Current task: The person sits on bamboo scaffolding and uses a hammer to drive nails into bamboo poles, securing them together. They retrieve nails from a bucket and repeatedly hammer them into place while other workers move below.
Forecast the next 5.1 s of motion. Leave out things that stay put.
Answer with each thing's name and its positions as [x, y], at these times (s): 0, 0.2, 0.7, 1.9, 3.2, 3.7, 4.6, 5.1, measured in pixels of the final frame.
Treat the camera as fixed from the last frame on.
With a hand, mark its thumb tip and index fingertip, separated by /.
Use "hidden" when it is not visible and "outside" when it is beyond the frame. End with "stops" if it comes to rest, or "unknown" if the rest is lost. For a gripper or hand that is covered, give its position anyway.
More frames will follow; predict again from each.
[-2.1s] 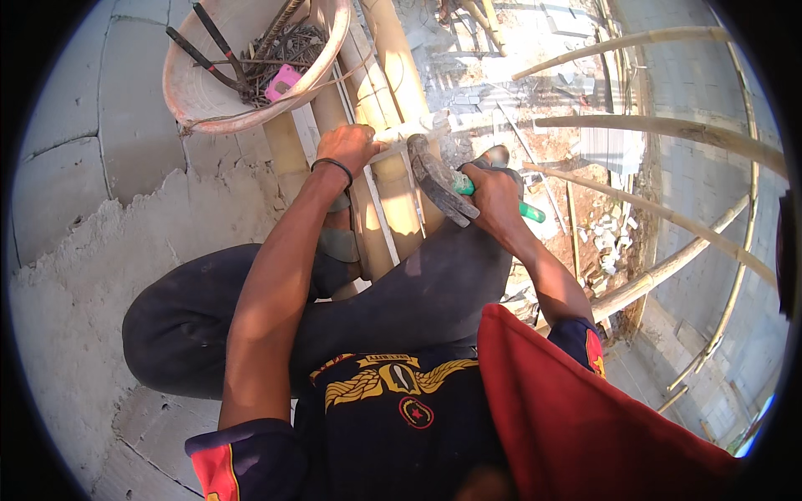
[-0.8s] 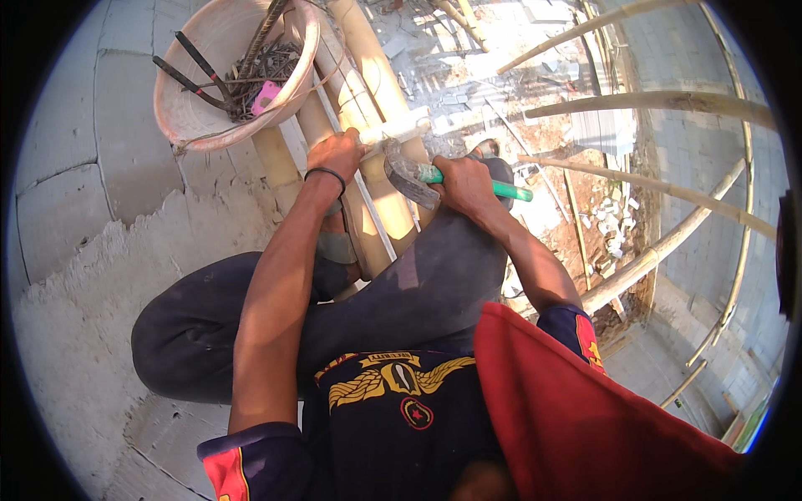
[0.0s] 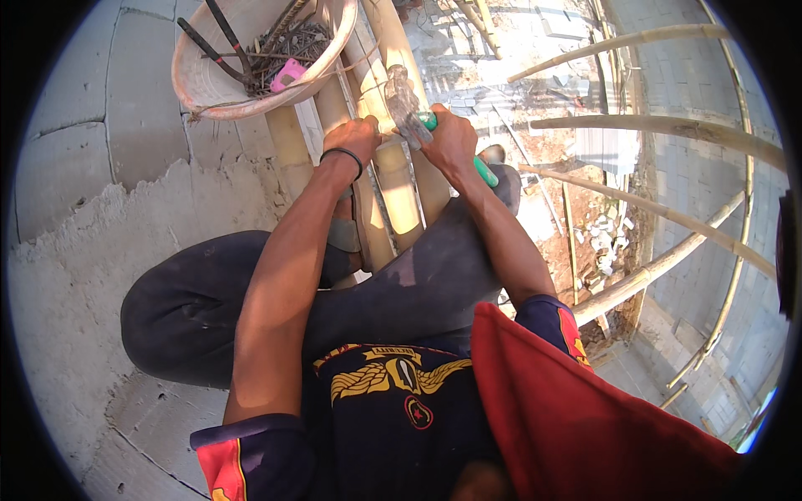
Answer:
claw hammer with green handle: [429, 123] [429, 122] [469, 193] [468, 182] [432, 193] stops
left hand: [384, 138]/[369, 132] [382, 139]/[368, 134] [382, 141]/[366, 136] [382, 139]/[365, 133] [381, 134]/[366, 128] [373, 110]/[359, 116] [376, 140]/[371, 122] [391, 142]/[383, 128]
right hand: [402, 125]/[430, 122] [406, 126]/[429, 122] [454, 203]/[465, 177] [468, 176]/[467, 165] [412, 208]/[421, 189] [395, 134]/[402, 111] [395, 94]/[401, 77] [336, 48]/[336, 50]

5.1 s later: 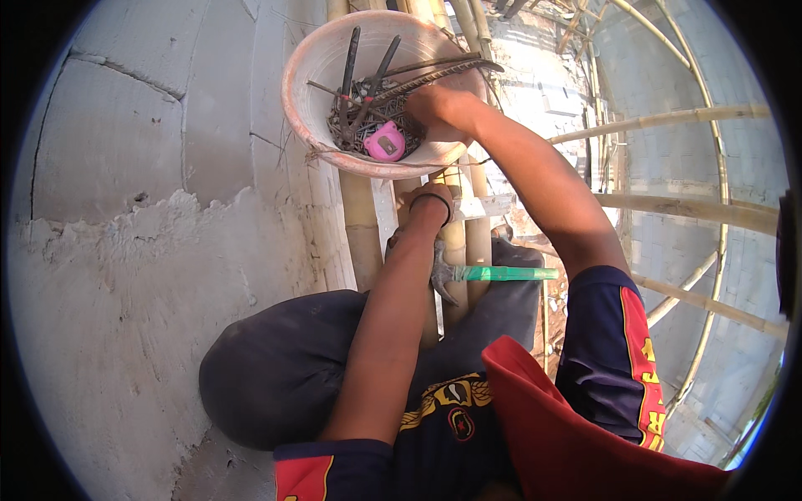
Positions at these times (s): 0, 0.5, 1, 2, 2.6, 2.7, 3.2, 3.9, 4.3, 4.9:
claw hammer with green handle: [479, 273] [479, 273] [479, 273] [479, 273] [479, 273] [479, 273] [485, 270] [506, 272] [508, 270] [495, 260]
small metal nail: hidden hidden hidden [483, 184] [435, 192] [440, 188] [449, 191] [450, 192] [450, 195] [443, 198]
left hand: [445, 219]/[435, 202] [462, 220]/[444, 202] [455, 213]/[443, 202] [487, 176]/[486, 177] [441, 191]/[441, 187] [443, 191]/[444, 187] [449, 195]/[453, 189] [441, 202]/[447, 203] [442, 204]/[449, 204] [435, 209]/[440, 205]
right hand: [427, 122]/[422, 122] [429, 119]/[415, 111] [418, 116]/[422, 115] [491, 190]/[486, 185] [461, 211]/[470, 189] [463, 210]/[471, 187] [460, 253]/[473, 236] [493, 275]/[501, 268] [492, 279]/[504, 264] [480, 272]/[496, 258]

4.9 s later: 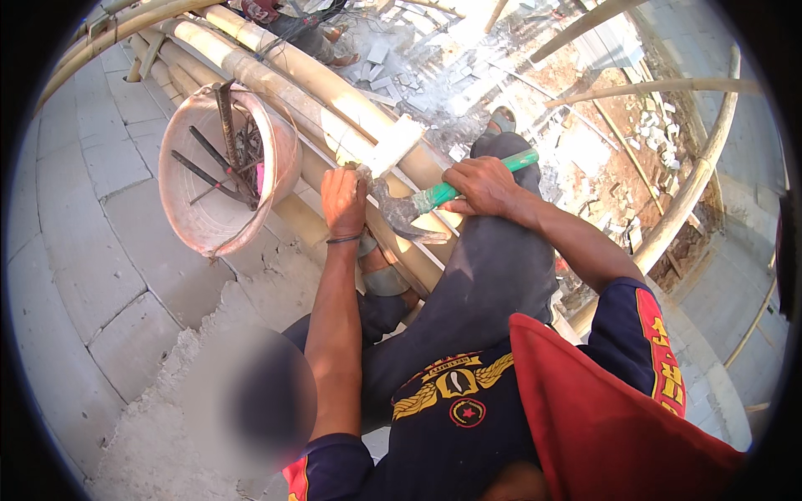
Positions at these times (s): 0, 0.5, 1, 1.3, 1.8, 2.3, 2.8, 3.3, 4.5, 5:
claw hammer with green handle: [444, 193] [442, 196] [441, 195] [442, 197] [442, 187] [451, 183] [454, 170] [464, 164] [456, 155] [481, 159]
left hand: [363, 183]/[358, 180] [363, 182]/[361, 181] [364, 180]/[361, 179] [365, 181]/[363, 178] [364, 177]/[356, 166] [366, 184]/[333, 139] [370, 178]/[353, 124] stops
right hand: [446, 209]/[456, 183] [443, 212]/[455, 186] [444, 209]/[452, 182] [444, 209]/[449, 181] [443, 203]/[456, 177] [453, 197]/[464, 169] [454, 180]/[465, 155] [464, 173]/[474, 151] [462, 148]/[464, 141] [468, 148]/[472, 140]

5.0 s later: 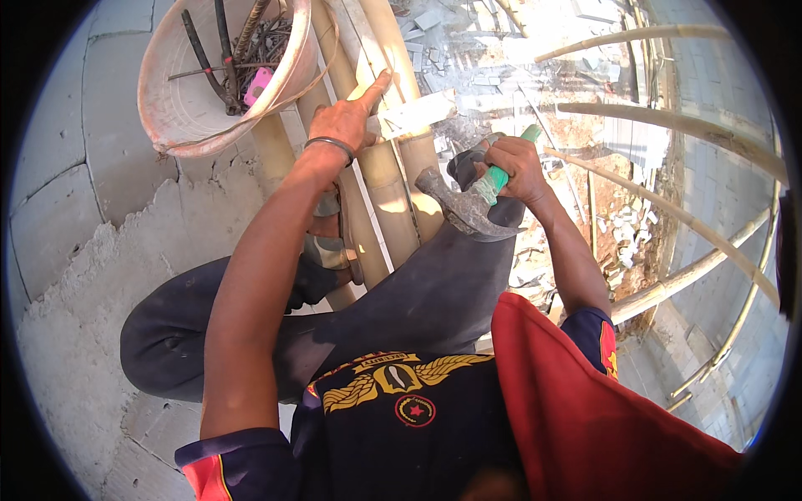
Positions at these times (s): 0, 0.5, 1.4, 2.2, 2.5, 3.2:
claw hammer with green handle: [489, 185] [484, 189] [503, 270] [596, 339] [665, 391] [753, 302]
short pale wooden plank: [411, 116] [411, 116] [411, 116] [539, 271] [567, 283] [561, 269]
long bamboo pole: [390, 43] [390, 43] [406, 0] [478, 100] outside outside
left hand: [369, 139]/[384, 76] [369, 135]/[391, 73] [365, 108]/[399, 89] [497, 256]/[535, 213] [523, 263]/[563, 219] [517, 254]/[545, 224]
right hand: [479, 166]/[489, 162] [496, 194]/[506, 187] [492, 269]/[505, 269] [588, 331]/[577, 331] [663, 377]/[644, 374] [746, 302]/[719, 309]

